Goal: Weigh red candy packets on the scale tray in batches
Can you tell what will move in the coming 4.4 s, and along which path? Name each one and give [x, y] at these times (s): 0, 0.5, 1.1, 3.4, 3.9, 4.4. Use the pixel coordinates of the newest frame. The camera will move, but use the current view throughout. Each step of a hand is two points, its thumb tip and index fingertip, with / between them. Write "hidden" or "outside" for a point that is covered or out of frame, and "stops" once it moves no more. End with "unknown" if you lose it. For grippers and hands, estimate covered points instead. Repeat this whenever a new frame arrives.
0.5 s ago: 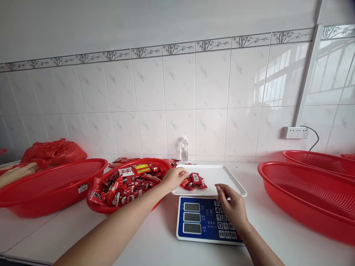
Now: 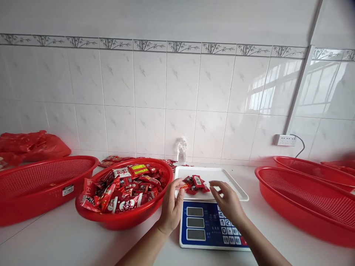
bunch of small red candy packets: [194, 184] [192, 183] [211, 167] hidden hidden hidden
right hand: [212, 187]/[209, 184] [186, 188]/[185, 179] [209, 158]/[208, 160] [178, 190]/[174, 178] [184, 181]/[187, 178] [217, 166]/[220, 166]

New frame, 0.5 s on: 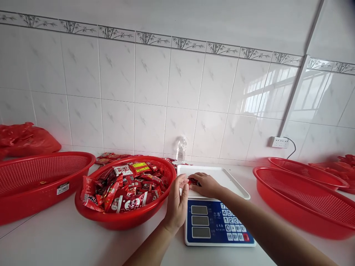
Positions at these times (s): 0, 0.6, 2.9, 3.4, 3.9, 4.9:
bunch of small red candy packets: [195, 182] [213, 166] hidden hidden hidden hidden
right hand: [190, 186]/[188, 178] [212, 157]/[210, 159] [181, 188]/[177, 176] [187, 180]/[189, 176] [219, 165]/[221, 165] [244, 186]/[239, 183]

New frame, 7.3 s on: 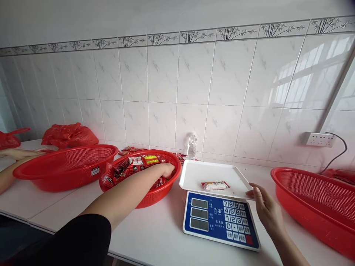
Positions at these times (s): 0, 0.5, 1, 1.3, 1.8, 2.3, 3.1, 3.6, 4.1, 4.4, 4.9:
handful of red candy packets: hidden hidden hidden [168, 164] [185, 156] [201, 175] [209, 170] [200, 175] stops
left hand: [170, 179]/[171, 176] [170, 166]/[170, 163] [168, 182]/[173, 179] [165, 171]/[168, 170] [188, 162]/[187, 160] [206, 175]/[199, 163] [215, 174]/[211, 166] [171, 180]/[171, 176] [172, 179]/[172, 176] [175, 164]/[176, 163] [202, 170]/[202, 167]

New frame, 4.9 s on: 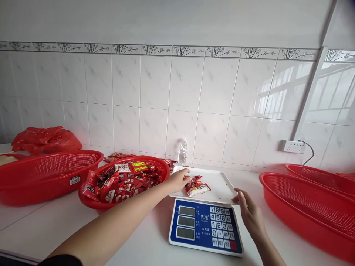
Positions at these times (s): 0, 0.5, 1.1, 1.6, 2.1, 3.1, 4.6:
long white and red snack packet: [199, 190] [199, 190] [191, 191] hidden hidden hidden hidden
handful of red candy packets: [195, 182] [195, 182] [195, 182] [191, 182] [188, 182] [297, 197] hidden
left hand: [191, 178]/[192, 175] [172, 190]/[175, 187] [168, 189]/[173, 185] [166, 185]/[170, 183] [169, 186]/[174, 183] [172, 185]/[174, 180] [170, 187]/[173, 183]
right hand: [239, 194]/[234, 192] [234, 195]/[234, 192] [198, 195]/[191, 190] [182, 172]/[186, 171] [184, 179]/[185, 175] [293, 185]/[301, 189] [182, 183]/[185, 180]

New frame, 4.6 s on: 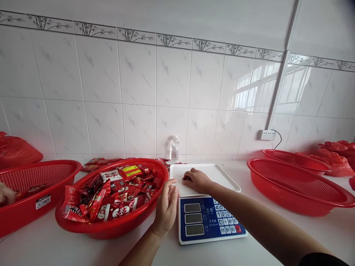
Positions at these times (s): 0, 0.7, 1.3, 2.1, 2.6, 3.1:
small dark red candy packet: [186, 178] [249, 158] hidden hidden hidden hidden
left hand: [176, 188]/[177, 184] [178, 188]/[180, 183] [179, 195]/[182, 191] [163, 190]/[163, 186] unknown
right hand: [183, 182]/[184, 178] [248, 159]/[249, 159] [225, 177]/[224, 170] [230, 186]/[226, 183] stops

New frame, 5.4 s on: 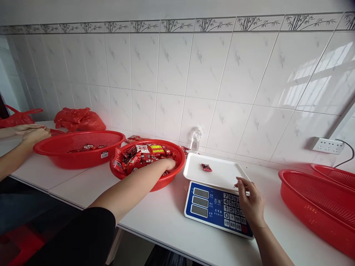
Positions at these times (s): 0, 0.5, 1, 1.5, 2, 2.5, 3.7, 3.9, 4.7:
square red and white candy packet: hidden hidden hidden [173, 158] [185, 146] [202, 172] [205, 171] stops

